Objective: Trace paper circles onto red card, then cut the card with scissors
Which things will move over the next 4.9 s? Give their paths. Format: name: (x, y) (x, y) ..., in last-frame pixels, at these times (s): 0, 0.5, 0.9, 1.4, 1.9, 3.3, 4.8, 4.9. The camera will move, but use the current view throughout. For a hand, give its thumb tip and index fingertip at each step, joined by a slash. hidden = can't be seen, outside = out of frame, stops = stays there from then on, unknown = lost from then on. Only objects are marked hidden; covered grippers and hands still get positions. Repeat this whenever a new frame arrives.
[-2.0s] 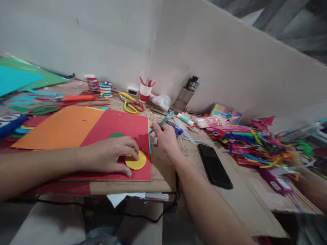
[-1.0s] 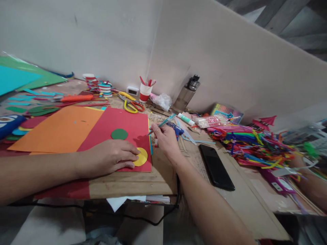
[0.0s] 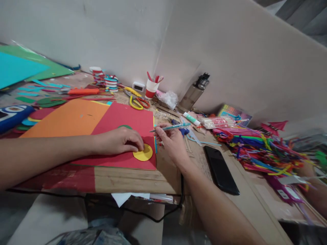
blue pen: (171, 127) (172, 127) (170, 127) (168, 128) (168, 128) (163, 131) (162, 136) (162, 136)
left hand: (138, 148)/(143, 152) (136, 156)/(141, 158) (137, 156)/(142, 160) (140, 151)/(143, 154) (138, 151)/(144, 154) (138, 158)/(147, 158) (138, 157)/(147, 162) (138, 157)/(146, 162)
right hand: (154, 126)/(154, 130) (159, 126)/(156, 133) (157, 128)/(156, 138) (153, 130)/(155, 143) (154, 130)/(156, 143) (151, 136)/(156, 147) (151, 142)/(155, 152) (151, 143)/(156, 154)

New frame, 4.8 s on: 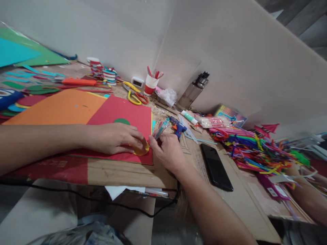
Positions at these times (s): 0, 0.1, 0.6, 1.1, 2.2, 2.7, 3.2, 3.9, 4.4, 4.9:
blue pen: (160, 130) (160, 130) (158, 131) (169, 126) (154, 124) (154, 124) (158, 125) (164, 130) (165, 136) (160, 139)
left hand: (134, 150)/(144, 155) (135, 150)/(142, 156) (135, 150)/(142, 156) (133, 157)/(143, 156) (132, 160)/(141, 155) (131, 160)/(142, 154) (132, 159)/(145, 154) (134, 160)/(142, 153) (135, 144)/(137, 151) (134, 144)/(139, 151)
right hand: (149, 136)/(153, 147) (149, 137)/(153, 148) (145, 140)/(153, 154) (154, 127)/(154, 138) (142, 128)/(145, 139) (143, 128)/(147, 139) (146, 128)/(149, 140) (151, 133)/(152, 144) (151, 140)/(152, 151) (144, 144)/(145, 155)

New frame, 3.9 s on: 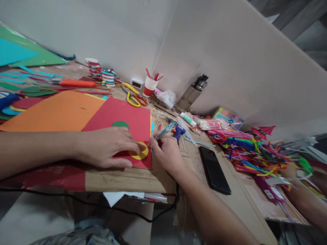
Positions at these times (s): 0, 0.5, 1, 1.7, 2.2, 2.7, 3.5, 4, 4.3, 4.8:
blue pen: (163, 133) (164, 140) (159, 143) (149, 142) (155, 143) (163, 145) (166, 139) (163, 139) (162, 139) (157, 127)
left hand: (133, 165)/(141, 157) (134, 147)/(136, 154) (133, 148)/(138, 154) (132, 146)/(130, 153) (131, 147)/(135, 155) (134, 149)/(138, 154) (132, 159)/(134, 158) (143, 183)/(139, 164) (146, 213)/(148, 166) (140, 220)/(152, 171)
right hand: (150, 136)/(151, 147) (151, 144)/(151, 155) (143, 148)/(144, 159) (130, 147)/(130, 155) (135, 148)/(135, 158) (146, 148)/(145, 161) (149, 137)/(146, 140) (148, 138)/(146, 142) (147, 138)/(145, 142) (140, 130)/(139, 140)

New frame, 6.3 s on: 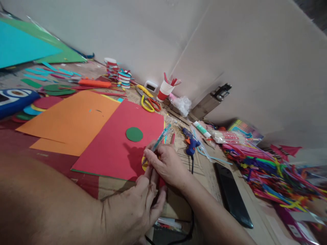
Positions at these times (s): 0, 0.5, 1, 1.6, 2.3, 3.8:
blue pen: (158, 142) (159, 139) (162, 138) (162, 138) (163, 137) (172, 138)
left hand: (155, 226)/(164, 189) (153, 230)/(165, 188) (150, 237)/(164, 189) (158, 190)/(153, 180) (157, 206)/(152, 184) (155, 206)/(148, 187)
right hand: (145, 150)/(149, 163) (146, 145)/(150, 156) (148, 142)/(149, 152) (149, 142)/(151, 152) (150, 141)/(151, 150) (159, 139)/(159, 150)

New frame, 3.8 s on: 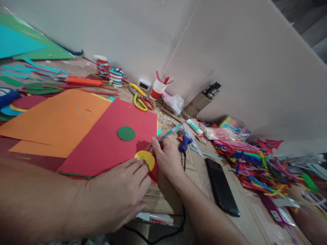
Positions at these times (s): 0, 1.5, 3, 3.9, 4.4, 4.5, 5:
blue pen: (165, 135) (182, 136) (171, 143) (174, 140) stops
yellow paper circle: (145, 161) (128, 112) (121, 150) (120, 154) (111, 159) stops
green paper circle: (126, 133) (126, 133) (128, 122) (134, 125) stops
left hand: (148, 202)/(141, 185) (128, 102)/(126, 104) (126, 125)/(129, 122) (111, 165)/(128, 148) (121, 138)/(121, 135) (128, 132)/(128, 127) (133, 128)/(135, 126)
right hand: (152, 137)/(151, 147) (170, 130)/(164, 134) (156, 138)/(151, 137) (158, 136)/(154, 135) (158, 136)/(153, 134) (158, 136)/(153, 135) (160, 135)/(155, 133)

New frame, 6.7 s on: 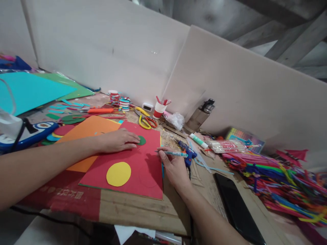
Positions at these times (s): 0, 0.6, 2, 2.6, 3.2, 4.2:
blue pen: (173, 154) (174, 153) (162, 124) (154, 130) stops
right hand: (160, 150)/(156, 150) (160, 149)/(157, 150) (150, 123)/(149, 127) (147, 129)/(145, 133) (145, 131)/(143, 134) (145, 132)/(143, 135)

